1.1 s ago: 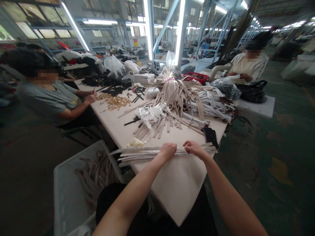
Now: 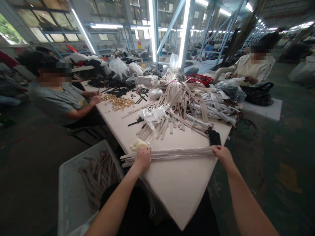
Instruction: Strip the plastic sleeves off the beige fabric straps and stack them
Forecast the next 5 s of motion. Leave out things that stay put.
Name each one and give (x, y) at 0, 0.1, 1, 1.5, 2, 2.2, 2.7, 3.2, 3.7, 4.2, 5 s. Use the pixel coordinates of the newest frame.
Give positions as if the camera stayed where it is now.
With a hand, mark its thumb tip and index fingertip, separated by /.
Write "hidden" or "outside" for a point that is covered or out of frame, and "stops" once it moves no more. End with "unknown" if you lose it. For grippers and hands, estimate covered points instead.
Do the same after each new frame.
beige fabric strap: hidden hidden (166, 122) (173, 151) (168, 186) (168, 189) (170, 193) (171, 195) (174, 195) (173, 196) (170, 194)
clear plastic sleeve: hidden hidden hidden (150, 126) (153, 140) (156, 148) (154, 141) (156, 153) (160, 150) (157, 143) (153, 149)
left hand: (149, 156)/(152, 151) (153, 161)/(155, 151) (161, 160)/(161, 152) (154, 135)/(153, 135) (160, 148)/(159, 150) (159, 148)/(158, 149) (160, 143)/(157, 146) (153, 144)/(153, 144) (155, 147)/(156, 148) (166, 156)/(164, 158) (164, 155)/(163, 160)
right hand: (213, 149)/(214, 150) (215, 148)/(217, 147) (168, 137)/(167, 132) (196, 154)/(194, 150) (161, 157)/(163, 161) (165, 158)/(165, 163) (166, 162)/(166, 163) (165, 163)/(166, 165) (171, 163)/(172, 166) (168, 162)/(168, 164) (165, 163)/(168, 167)

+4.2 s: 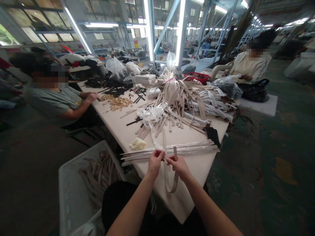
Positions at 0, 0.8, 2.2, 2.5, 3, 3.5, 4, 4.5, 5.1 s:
beige fabric strap: (172, 191) (170, 189) (173, 191) (173, 185) (172, 179) (173, 187) stops
clear plastic sleeve: (156, 140) (152, 147) (154, 148) (152, 148) (154, 146) (155, 146) (158, 146) (154, 144) (154, 146)
left hand: (165, 153)/(163, 155) (162, 153)/(162, 157) (163, 154)/(162, 159) (160, 151)/(160, 154) (157, 149)/(160, 151) (162, 154)/(165, 157) (165, 157)/(168, 161) (163, 157)/(165, 159) (166, 158)/(168, 162)
right hand: (167, 158)/(167, 161) (164, 160)/(167, 164) (162, 160)/(162, 166) (164, 161)/(163, 167) (166, 161)/(163, 168) (165, 161)/(164, 168) (165, 163)/(166, 171) stops

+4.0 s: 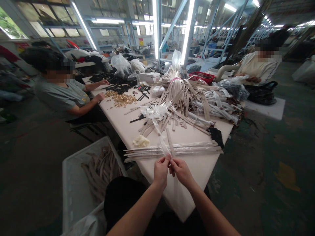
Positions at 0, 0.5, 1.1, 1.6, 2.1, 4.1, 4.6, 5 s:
beige fabric strap: (176, 187) (175, 187) (177, 187) (177, 187) (178, 188) (188, 156) (191, 152) (188, 152)
clear plastic sleeve: (163, 144) (158, 142) (159, 144) (159, 144) (161, 146) (162, 141) (163, 138) (161, 136)
left hand: (169, 155)/(172, 159) (168, 154)/(170, 157) (170, 156)/(172, 160) (168, 153)/(173, 158) (168, 154)/(175, 159) (132, 125)/(130, 122) (132, 122)/(130, 121) (138, 121)/(135, 121)
right hand: (170, 160)/(170, 169) (170, 162)/(168, 168) (170, 162)/(169, 169) (171, 161)/(170, 169) (172, 164)/(171, 171) (195, 160)/(195, 166) (197, 155)/(196, 160) (192, 154)/(191, 159)

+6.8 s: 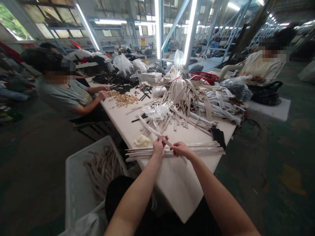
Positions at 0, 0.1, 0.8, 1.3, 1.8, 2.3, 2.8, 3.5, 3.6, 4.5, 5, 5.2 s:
beige fabric strap: (171, 146) (173, 143) (170, 145) (170, 148) (172, 147) (179, 147) (170, 145) (176, 142) (176, 142) (176, 139) (175, 143) (175, 144)
clear plastic sleeve: (154, 132) (153, 130) (152, 131) (153, 134) (156, 133) (157, 135) (152, 136) (154, 135) (156, 135) (157, 136) (170, 143) (171, 145)
left hand: (163, 136)/(164, 137) (163, 135)/(164, 136) (164, 137)/(166, 139) (168, 140)/(170, 143) (167, 139)/(168, 138) (126, 118)/(129, 117) (172, 146)/(172, 144) (170, 139)/(172, 140) (171, 140)/(172, 140) (167, 138)/(169, 138) (133, 143)/(137, 141) (137, 152)/(142, 143)
right hand: (170, 146)/(170, 150) (171, 145)/(172, 148) (170, 145)/(171, 151) (171, 148)/(173, 155) (171, 148)/(172, 152) (188, 153)/(187, 156) (176, 151)/(176, 154) (185, 146)/(185, 150) (183, 146)/(183, 149) (188, 142)/(189, 145) (213, 147)/(213, 147) (213, 142)/(213, 140)

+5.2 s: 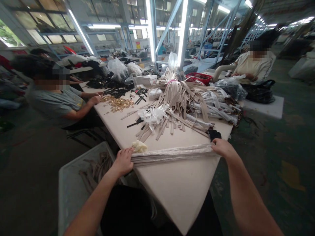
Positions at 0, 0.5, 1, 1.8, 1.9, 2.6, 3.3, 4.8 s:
beige fabric strap: hidden (172, 120) (172, 130) (174, 170) (175, 172) (181, 168) (186, 164) (183, 157)
clear plastic sleeve: hidden hidden hidden (156, 137) (157, 138) (158, 139) (157, 140) (161, 145)
left hand: (132, 161)/(137, 151) (159, 141)/(158, 138) unknown
right hand: (211, 146)/(211, 144) (170, 131)/(173, 125) (172, 135)/(169, 132) (164, 147)/(164, 148) (164, 147)/(164, 148) unknown

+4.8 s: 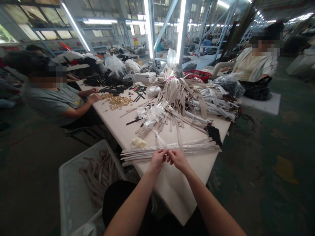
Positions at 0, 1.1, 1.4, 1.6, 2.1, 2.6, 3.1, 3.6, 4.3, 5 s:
beige fabric strap: (181, 152) (179, 151) (185, 153) (190, 152) (191, 151) (191, 151) (195, 152) (196, 152) (198, 152) (188, 148)
clear plastic sleeve: (160, 141) (162, 144) (156, 145) (152, 141) (144, 147) (155, 151) (163, 150) (159, 151) (152, 152) (148, 154)
left hand: (168, 149)/(167, 153) (168, 152)/(169, 153) (151, 134)/(152, 133) (133, 129)/(136, 129) unknown
right hand: (168, 152)/(168, 158) (174, 154)/(172, 158) (181, 159)/(180, 162) (189, 156)/(189, 160) (192, 154)/(193, 157) (192, 153)/(193, 157) (196, 155)/(196, 157) (197, 154)/(198, 157) (201, 154)/(201, 157) (189, 156)/(189, 159)

